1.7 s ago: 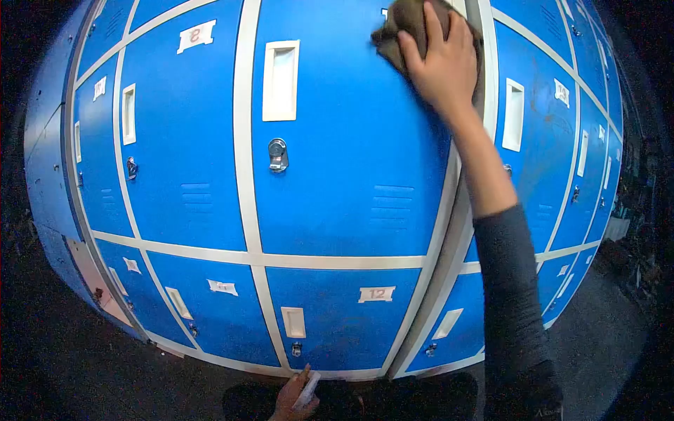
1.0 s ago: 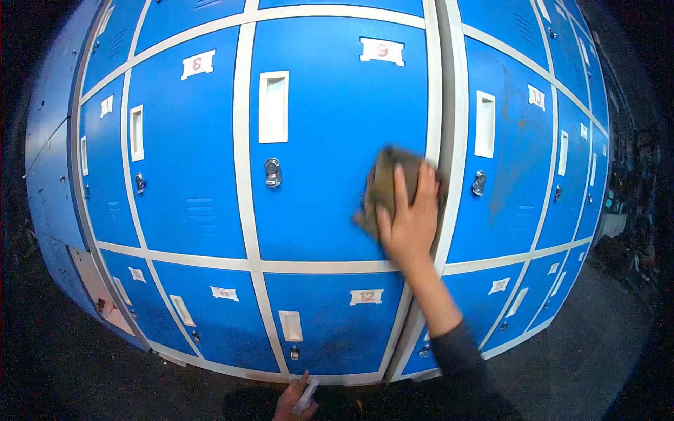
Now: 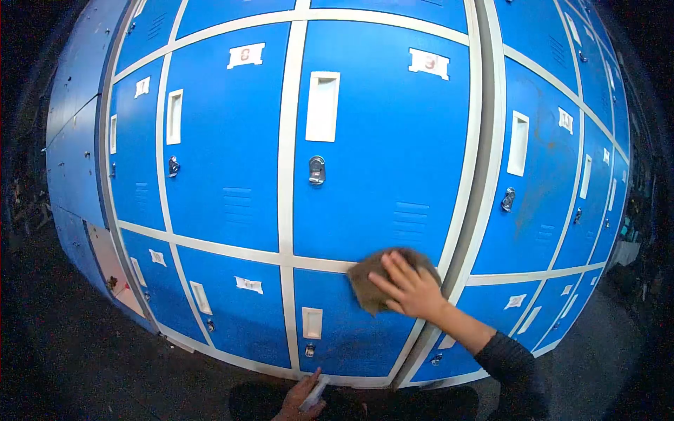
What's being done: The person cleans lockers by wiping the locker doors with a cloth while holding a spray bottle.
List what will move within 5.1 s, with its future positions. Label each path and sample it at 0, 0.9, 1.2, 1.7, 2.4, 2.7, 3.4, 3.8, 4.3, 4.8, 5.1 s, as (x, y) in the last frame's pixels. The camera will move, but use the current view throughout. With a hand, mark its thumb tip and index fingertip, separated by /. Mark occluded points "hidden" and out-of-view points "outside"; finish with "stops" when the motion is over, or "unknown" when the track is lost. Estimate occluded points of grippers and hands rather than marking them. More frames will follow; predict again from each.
olive-brown cleaning cloth: (388, 279) (309, 48) (356, 47) (443, 63) (310, 45) (408, 50) (290, 46) (334, 44) (440, 59) (281, 42) (367, 46)
right hand: (389, 303)/(371, 275) (291, 42)/(297, 16) (342, 38)/(350, 13) (433, 49)/(444, 30) (294, 40)/(295, 14) (400, 40)/(408, 17) (270, 39)/(278, 14) (314, 27)/(321, 13) (430, 40)/(437, 24) (262, 44)/(267, 15) (350, 32)/(358, 15)

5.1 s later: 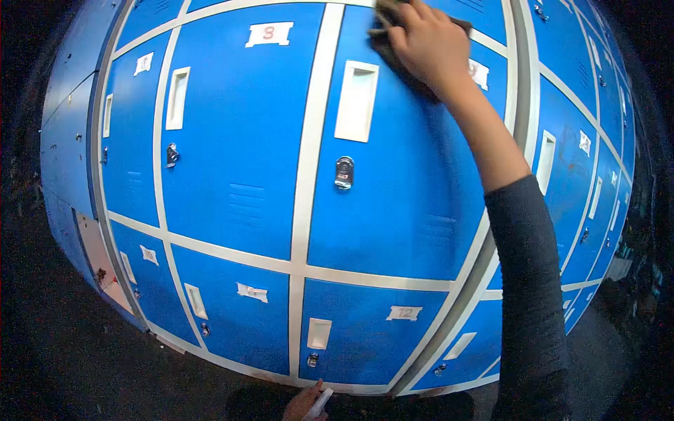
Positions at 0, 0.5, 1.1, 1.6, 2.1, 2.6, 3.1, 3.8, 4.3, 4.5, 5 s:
olive-brown cleaning cloth: (413, 42) (452, 53) (357, 27) (492, 72) (487, 144) (423, 303) (450, 141) (386, 410) (410, 409) (413, 403) (419, 412)
spray bottle with white trigger head: (318, 405) (330, 397) (324, 396) (325, 400) (326, 406) (323, 404) (324, 401) (335, 404) (364, 389) (367, 387) (340, 400)
left hand: (326, 411)/(325, 389) (331, 415)/(330, 392) (326, 409)/(327, 390) (328, 412)/(328, 391) (332, 411)/(332, 387) (327, 411)/(326, 378) (331, 407)/(327, 374) (338, 411)/(340, 379) (362, 396)/(370, 366) (367, 396)/(370, 364) (344, 406)/(341, 377)
right hand: (398, 24)/(406, 7) (442, 34)/(447, 18) (338, 19)/outside (486, 51)/(502, 49) (479, 134)/(508, 113) (408, 314)/(423, 284) (424, 127)/(457, 92) (398, 395)/(383, 396) (423, 385)/(408, 389) (419, 377)/(405, 383) (416, 387)/(403, 387)

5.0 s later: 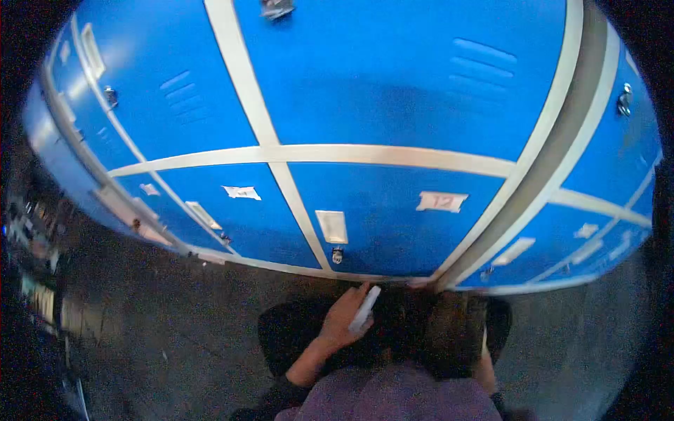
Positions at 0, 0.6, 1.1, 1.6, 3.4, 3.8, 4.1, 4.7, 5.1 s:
olive-brown cleaning cloth: (453, 332) (423, 363) (496, 339) (497, 345) (485, 342) (485, 333) (485, 343) (501, 179) (438, 248)
spray bottle with white trigger head: (364, 310) (360, 327) (394, 337) (381, 349) (349, 371) (328, 374) (345, 379) (336, 360) (339, 359)
left hand: (370, 316)/(365, 281) (365, 331)/(367, 297) (399, 335)/(400, 302) (386, 350)/(389, 323) (357, 371)/(351, 334) (340, 370)/(315, 339) (351, 374)/(341, 343) (343, 358)/(342, 338) (347, 357)/(346, 340)
right hand: (454, 298)/(441, 294) (435, 341)/(425, 334) (488, 332)/(492, 320) (491, 336)/(505, 321) (481, 330)/(490, 320) (497, 328)/(492, 315) (509, 337)/(501, 320) (482, 152)/(537, 101) (416, 259)/(427, 239)

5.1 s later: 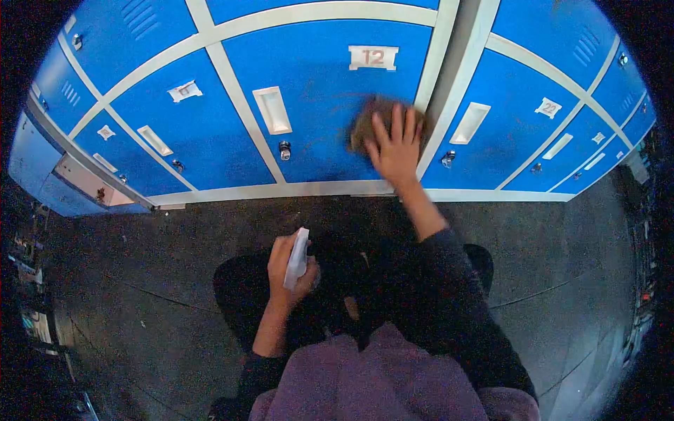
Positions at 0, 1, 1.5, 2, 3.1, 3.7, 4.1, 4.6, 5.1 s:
olive-brown cleaning cloth: (388, 126) (379, 87) (347, 138) (301, 61) (291, 38) (352, 151) (391, 12) (378, 177) (400, 28)
right hand: (367, 142)/(373, 115) (356, 108)/(366, 73) (349, 152)/(323, 133) (295, 92)/(270, 60) (285, 56)/(261, 16) (358, 162)/(337, 145) (379, 3)/outside (371, 185)/(375, 168) (384, 13)/outside

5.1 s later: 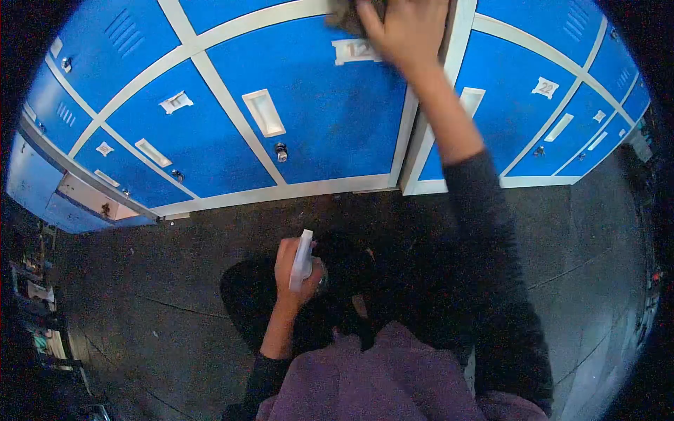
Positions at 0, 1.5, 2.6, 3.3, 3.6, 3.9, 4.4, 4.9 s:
olive-brown cleaning cloth: (379, 17) (382, 34) (378, 15) (379, 161) (376, 11) (380, 12) (381, 176) outside
right hand: (361, 4)/outside (363, 45)/(378, 6) (359, 6)/outside (364, 166)/(378, 147) outside outside (370, 189)/(379, 168) outside

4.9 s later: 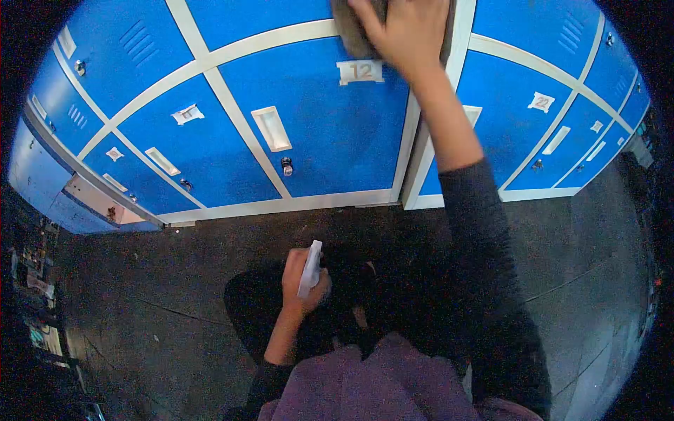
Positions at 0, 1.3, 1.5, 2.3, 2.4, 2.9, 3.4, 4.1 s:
olive-brown cleaning cloth: (381, 23) (382, 9) (388, 36) (380, 132) (380, 72) (384, 115) (384, 189) (385, 117)
right hand: (359, 1)/outside outside (371, 31)/outside (367, 136)/(383, 103) (364, 72)/(385, 32) (371, 117)/(400, 88) (376, 199)/(386, 174) (367, 124)/(389, 91)

